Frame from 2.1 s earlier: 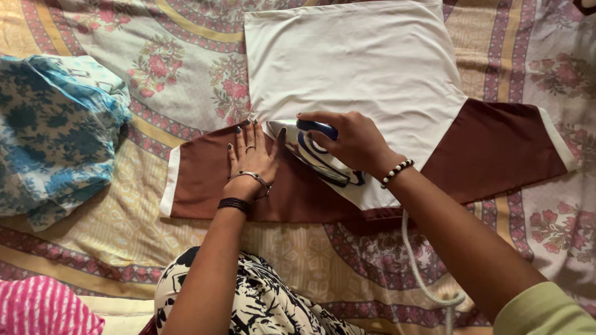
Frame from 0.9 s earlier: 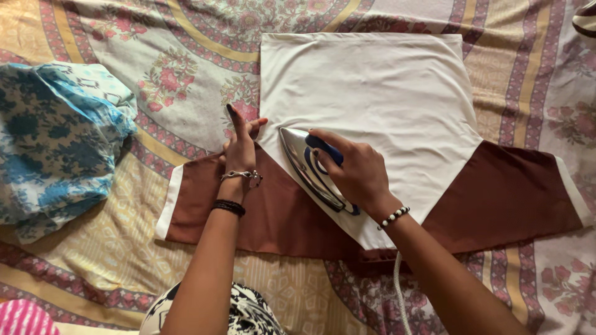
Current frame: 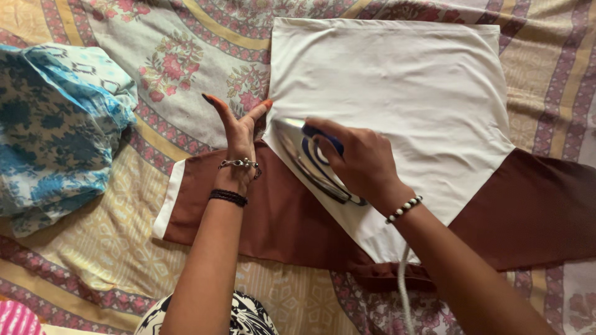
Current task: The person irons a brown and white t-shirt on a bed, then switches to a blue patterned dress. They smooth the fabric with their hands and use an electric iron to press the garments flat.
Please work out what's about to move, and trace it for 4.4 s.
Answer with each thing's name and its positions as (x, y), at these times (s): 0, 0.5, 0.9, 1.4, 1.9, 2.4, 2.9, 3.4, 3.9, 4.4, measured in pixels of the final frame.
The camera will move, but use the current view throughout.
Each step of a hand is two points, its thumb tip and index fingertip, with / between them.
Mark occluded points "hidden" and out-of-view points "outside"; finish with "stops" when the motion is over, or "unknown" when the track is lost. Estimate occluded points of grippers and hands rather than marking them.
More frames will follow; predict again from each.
blue and white electric iron: (318, 163) (316, 158) (315, 157) (314, 167) (316, 162) (313, 148) (311, 138) (301, 119) (300, 106) (304, 170)
right hand: (319, 143)/(309, 121) (308, 142)/(296, 120) (309, 140)/(297, 120) (315, 155)/(299, 135) (315, 141)/(308, 123) (316, 122)/(309, 102) (307, 113)/(298, 94) (299, 91)/(297, 75) (299, 75)/(294, 58) (305, 147)/(301, 126)

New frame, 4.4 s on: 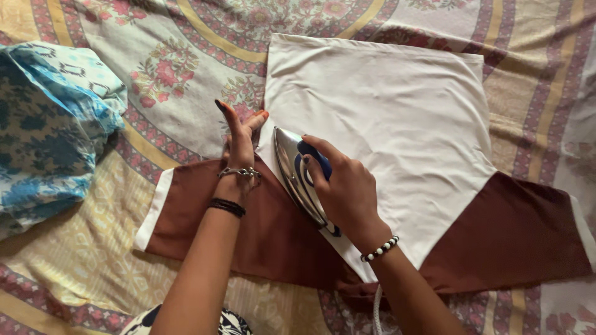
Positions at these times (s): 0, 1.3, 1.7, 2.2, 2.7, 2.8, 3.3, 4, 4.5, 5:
blue and white electric iron: (305, 181) (406, 226) (419, 239) (426, 259) (436, 264) (440, 256) (445, 265) (475, 253) (474, 215) (461, 181)
left hand: (222, 108)/(266, 113) (347, 213)/(336, 168) (347, 211)/(336, 168) (350, 210)/(340, 168) (354, 213)/(338, 168) (354, 214)/(338, 169) (390, 203)/(357, 162) (386, 206)/(353, 163) (389, 211)/(352, 168) (392, 210)/(352, 165)
right hand: (307, 158)/(304, 138) (424, 197)/(424, 175) (437, 217)/(439, 195) (449, 240)/(447, 215) (459, 244)/(459, 220) (463, 236)/(467, 214) (475, 240)/(476, 217) (492, 232)/(489, 209) (489, 192)/(491, 172) (476, 156)/(492, 164)

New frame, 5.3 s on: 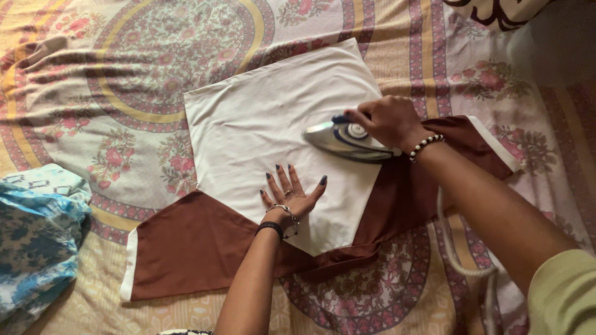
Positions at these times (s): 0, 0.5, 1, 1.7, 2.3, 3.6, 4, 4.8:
blue and white electric iron: (347, 140) (343, 145) (334, 140) (337, 122) (347, 115) (345, 201) (372, 238) (455, 217)
left hand: (328, 186)/(288, 167) (330, 188)/(287, 165) (327, 190)/(285, 164) (328, 190)/(287, 162) (328, 191)/(288, 163) (307, 193)/(300, 170) (331, 224)/(298, 193) (308, 234)/(294, 196)
right hand: (349, 116)/(363, 124) (342, 115)/(351, 125) (330, 108)/(345, 123) (328, 98)/(353, 108) (336, 95)/(359, 103) (344, 179)/(356, 173) (357, 200)/(382, 201) (452, 184)/(466, 185)

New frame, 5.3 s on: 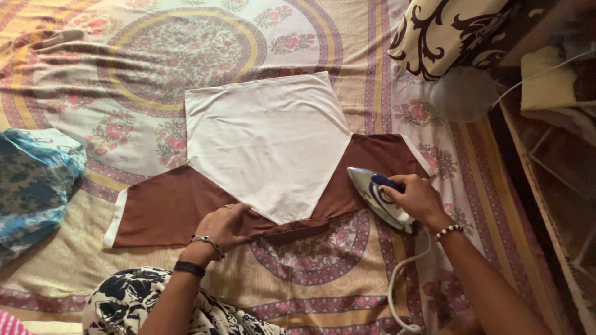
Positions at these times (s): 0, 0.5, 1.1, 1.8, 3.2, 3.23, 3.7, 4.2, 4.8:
blue and white electric iron: (380, 199) (442, 193) (431, 212) stops
brown and white t-shirt: (268, 154) (268, 154) (269, 160) (269, 151) (264, 125) (265, 127) (210, 128) (221, 75) outside
left hand: (247, 238)/(247, 205) (241, 232)/(234, 214) (219, 233)/(213, 216) (202, 196)/(197, 184) outside outside outside outside unknown
right hand: (383, 190)/(388, 185) (409, 209)/(417, 199) (345, 227)/(342, 214) (363, 182)/(355, 169) outside outside unknown

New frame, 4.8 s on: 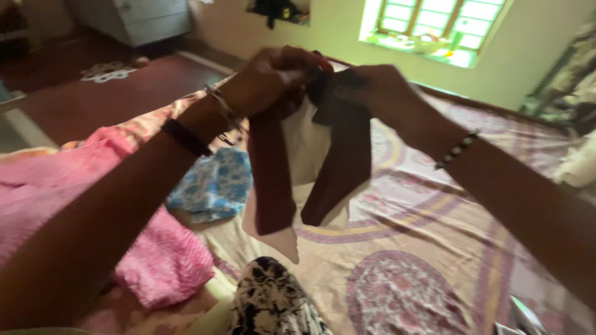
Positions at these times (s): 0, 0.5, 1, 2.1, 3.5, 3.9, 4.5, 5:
brown and white t-shirt: (307, 158) (188, 164) (83, 75) (84, 231) (208, 222) stops
blue floral dress: (212, 186) (212, 186) (212, 186) (212, 186) (316, 159) (413, 185) (457, 201) (425, 213)
left hand: (307, 74)/(321, 71) (90, 132)/(87, 127) outside (81, 184)/(74, 186) (311, 121)/(298, 120) (407, 136)/(391, 109) (400, 145)/(399, 145) (399, 131)/(383, 115)
right hand: (342, 92)/(334, 86) (292, 77)/(297, 72) (188, 13)/(194, 5) (238, 240)/(236, 217) (316, 188)/(313, 169) (443, 120)/(435, 132) (505, 167)/(490, 149) (499, 167)/(485, 157)

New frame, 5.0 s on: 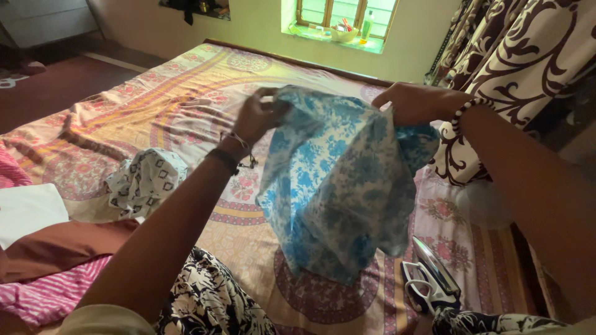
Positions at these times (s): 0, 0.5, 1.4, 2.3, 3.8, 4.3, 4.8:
blue floral dress: (335, 181) (370, 193) (336, 188) (324, 192) (343, 207) (346, 174) (354, 173)
left hand: (291, 108)/(277, 96) (363, 185)/(339, 180) (290, 142)/(308, 146) (264, 125)/(274, 134) (286, 154)/(284, 144) (293, 142)/(287, 120) (295, 122)/(287, 111)
right hand: (381, 124)/(371, 118) (375, 92)/(375, 87) (347, 116)/(349, 129) (363, 117)/(360, 120) (401, 149)/(408, 148) (396, 88)/(393, 91) (414, 102)/(431, 87)

